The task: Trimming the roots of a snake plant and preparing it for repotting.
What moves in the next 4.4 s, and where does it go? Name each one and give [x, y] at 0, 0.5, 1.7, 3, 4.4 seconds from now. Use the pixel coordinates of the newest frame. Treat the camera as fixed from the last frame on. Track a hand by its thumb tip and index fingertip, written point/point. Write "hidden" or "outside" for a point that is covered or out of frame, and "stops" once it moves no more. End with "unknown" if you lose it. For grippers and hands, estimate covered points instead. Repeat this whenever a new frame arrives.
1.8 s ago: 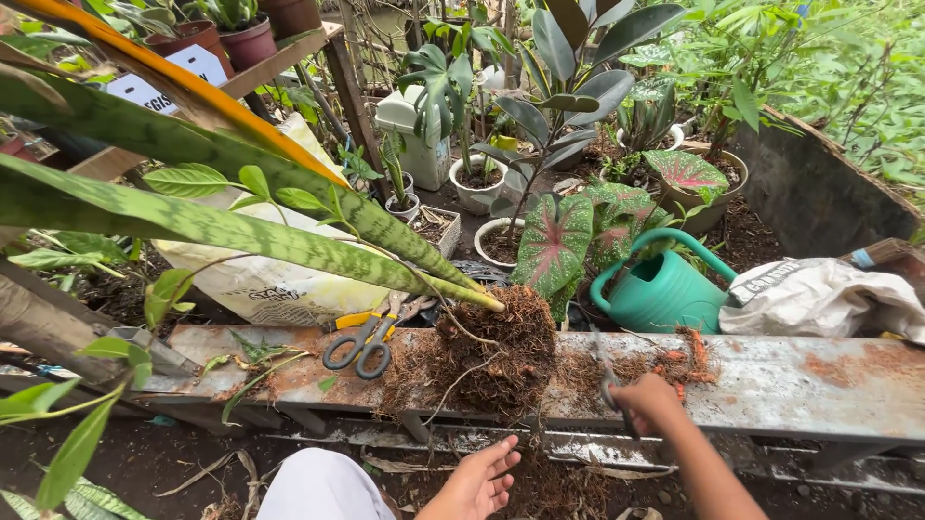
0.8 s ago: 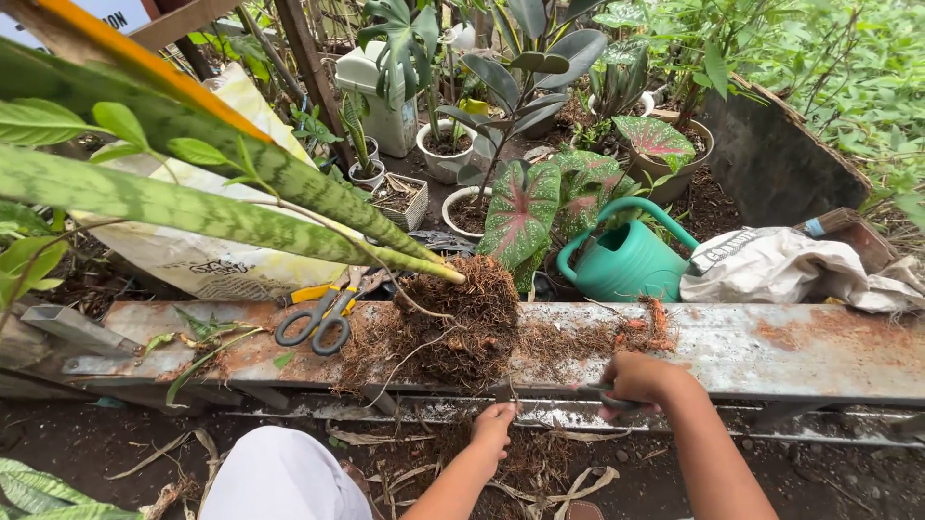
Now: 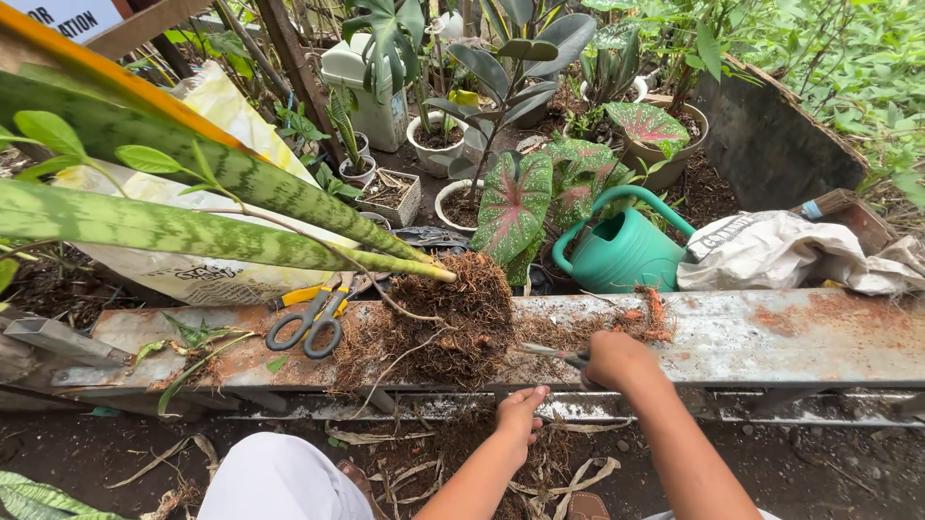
long scissors with dark gray handles: [565, 357] [547, 366] [570, 358] [536, 334] [535, 325]
left hand: [543, 391]/[548, 395] [546, 389]/[548, 392] [436, 412]/[433, 408] [440, 414]/[442, 412] [442, 417]/[446, 414]
right hand: [591, 379]/[596, 367] [571, 380]/[579, 360] [547, 352]/[566, 357] [512, 334]/[524, 348] [516, 323]/[519, 348]

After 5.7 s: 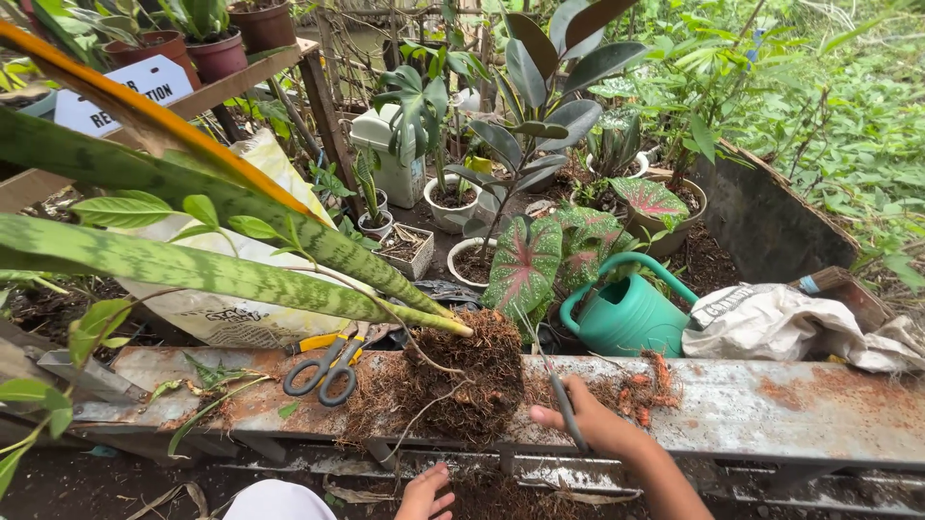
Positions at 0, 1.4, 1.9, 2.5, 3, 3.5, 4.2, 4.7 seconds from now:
long scissors with dark gray handles: [558, 390] [501, 417] [532, 433] [531, 415] [509, 407] [589, 400] [530, 413] [548, 425]
left hand: [444, 469]/[446, 468] [420, 454]/[421, 441] [422, 455]/[424, 440] [422, 459]/[425, 443] [421, 459]/[425, 444] [424, 460]/[428, 445] [429, 457]/[431, 446] [268, 430]/[287, 415]
right hand: [534, 406]/[554, 392] [494, 446]/[497, 440] [531, 462]/[538, 457] [533, 470]/[548, 415] [521, 452]/[522, 419] [579, 445]/[596, 410] [534, 462]/[545, 424] [540, 457]/[556, 440]

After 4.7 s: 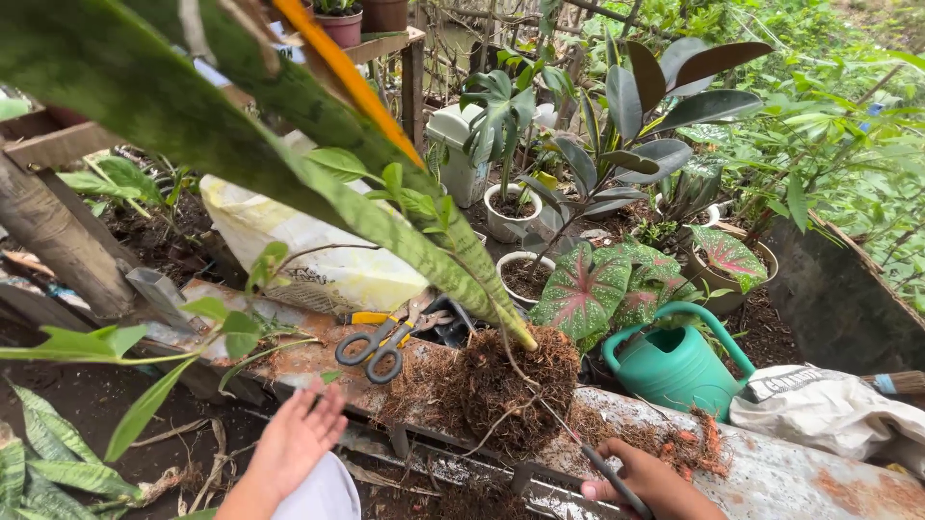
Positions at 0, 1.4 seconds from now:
long scissors with dark gray handles: [593, 456] [581, 439]
right hand: [582, 487]/[596, 473] [568, 472]/[580, 437]

